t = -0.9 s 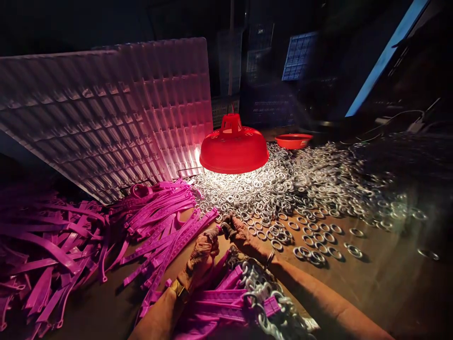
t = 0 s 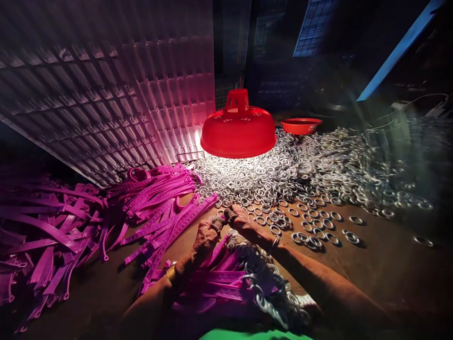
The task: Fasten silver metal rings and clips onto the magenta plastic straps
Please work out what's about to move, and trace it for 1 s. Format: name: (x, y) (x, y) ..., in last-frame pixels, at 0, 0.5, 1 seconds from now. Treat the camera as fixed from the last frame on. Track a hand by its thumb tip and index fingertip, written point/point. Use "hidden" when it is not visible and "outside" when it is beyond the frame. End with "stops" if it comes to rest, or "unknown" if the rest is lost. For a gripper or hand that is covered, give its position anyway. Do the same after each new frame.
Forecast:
magenta plastic strap: (215, 253) (198, 304) (195, 282)
silver metal ring: (227, 215) (242, 277) (249, 290)
left hand: (225, 221)/(227, 227) (243, 265)/(236, 279) (254, 317)/(249, 339)
right hand: (226, 213)/(230, 219) (242, 293)/(238, 266) (247, 330)/(241, 313)

